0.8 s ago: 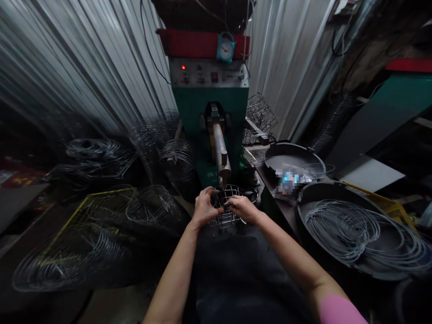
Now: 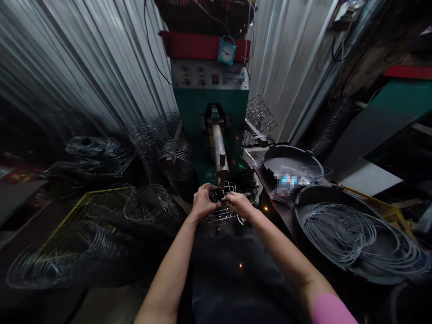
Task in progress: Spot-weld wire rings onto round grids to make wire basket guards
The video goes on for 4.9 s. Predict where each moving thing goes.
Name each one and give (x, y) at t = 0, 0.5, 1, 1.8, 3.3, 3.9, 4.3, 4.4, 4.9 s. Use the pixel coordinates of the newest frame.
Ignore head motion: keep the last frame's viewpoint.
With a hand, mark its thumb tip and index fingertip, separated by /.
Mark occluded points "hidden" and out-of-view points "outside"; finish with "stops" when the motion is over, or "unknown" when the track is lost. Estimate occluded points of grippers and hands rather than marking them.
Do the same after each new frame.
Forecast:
round wire grid basket: (223, 203) (222, 196) (219, 197) (219, 212) (227, 223) (227, 223) (226, 223) (226, 221) (223, 215)
left hand: (218, 204)/(216, 189) (219, 194)/(213, 183) (215, 204)/(197, 185) (215, 220)/(202, 198) (229, 229)/(222, 204) (227, 228)/(221, 203) (226, 229)/(220, 203) (226, 229)/(220, 202) (220, 219)/(217, 195)
right hand: (225, 203)/(220, 202) (250, 226)/(247, 219) (259, 224)/(259, 221) (257, 238)/(253, 237) (237, 221)/(233, 217) (235, 229)/(226, 222) (234, 230)/(226, 225) (234, 230)/(226, 224) (229, 219)/(223, 218)

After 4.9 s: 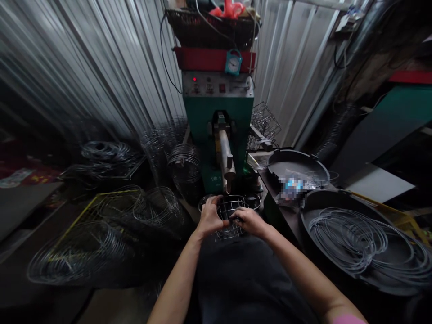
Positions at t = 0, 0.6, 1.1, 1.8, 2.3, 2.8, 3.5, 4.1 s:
round wire grid basket: (229, 217) (227, 209) (225, 203) (225, 200) (226, 197) (222, 198) (223, 217) (231, 226)
left hand: (226, 220)/(223, 197) (226, 209)/(221, 189) (226, 202)/(218, 183) (226, 196)/(217, 180) (224, 199)/(213, 179) (214, 202)/(205, 188) (218, 226)/(208, 200) (229, 232)/(222, 205)
right hand: (235, 221)/(229, 219) (231, 208)/(227, 207) (233, 202)/(231, 198) (254, 221)/(254, 220) (260, 232)/(258, 230) (261, 248)/(256, 247) (248, 235)/(243, 227) (239, 229)/(233, 226)

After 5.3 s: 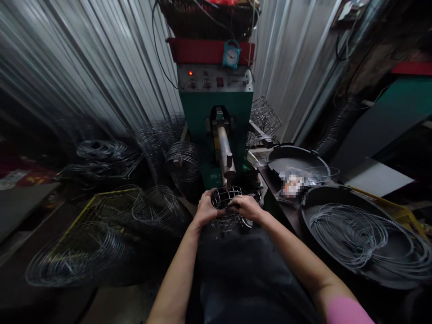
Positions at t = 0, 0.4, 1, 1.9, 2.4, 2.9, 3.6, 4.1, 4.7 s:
round wire grid basket: (226, 207) (227, 206) (224, 202) (221, 196) (223, 217) (232, 222) (233, 221) (232, 215) (229, 207)
right hand: (231, 209)/(228, 207) (231, 204)/(228, 202) (249, 215)/(250, 213) (265, 219)/(263, 218) (261, 242)/(257, 240) (242, 228)/(240, 220) (237, 229)/(231, 223) (234, 221)/(230, 220) (231, 207)/(227, 206)

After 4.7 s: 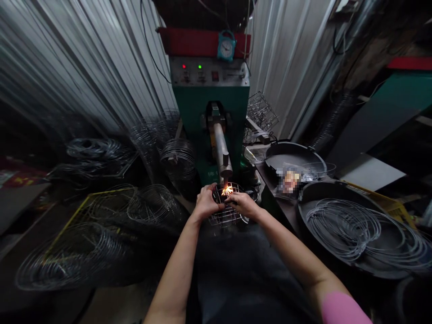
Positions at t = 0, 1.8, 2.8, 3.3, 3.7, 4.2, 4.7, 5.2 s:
round wire grid basket: (226, 204) (225, 203) (221, 198) (214, 206) (209, 209) (213, 215) (206, 216) (209, 239)
welded wire ring guard: hidden (225, 210) (225, 216) (213, 248) (186, 270) (160, 290) (168, 282) hidden
right hand: (228, 204)/(224, 203) (251, 204)/(248, 205) (231, 180)/(231, 182) (230, 193)/(230, 197) (229, 201)/(227, 206) (225, 206)/(228, 208) (218, 209)/(222, 211) (237, 228)/(239, 232)

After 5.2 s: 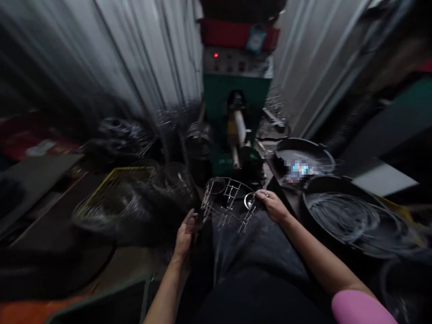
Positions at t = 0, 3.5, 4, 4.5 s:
round wire grid basket: (228, 204) (244, 224) (244, 227) (243, 230)
thin wire rings: hidden (271, 144) (268, 145) (279, 135)
right hand: (255, 193)/(255, 199) (272, 152)/(270, 158) (268, 152)/(269, 158) (293, 134)/(293, 135)

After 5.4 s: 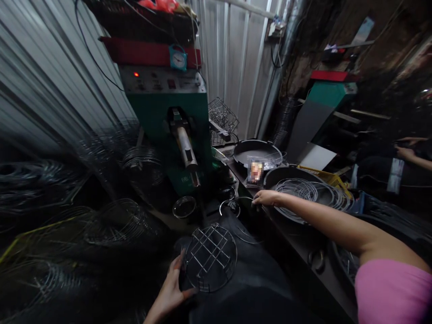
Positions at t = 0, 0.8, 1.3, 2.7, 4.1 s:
thin wire rings: (242, 220) (261, 206) (263, 206) (213, 259) (212, 263)
left hand: (194, 285)/(186, 251) (192, 260)/(188, 251) (193, 250)/(193, 243) (185, 255)/(185, 249) (205, 293)/(187, 253)
right hand: (252, 203)/(253, 209) (267, 195)/(263, 195) (270, 198)/(262, 196) (232, 234)/(232, 236) (232, 249)/(227, 233)

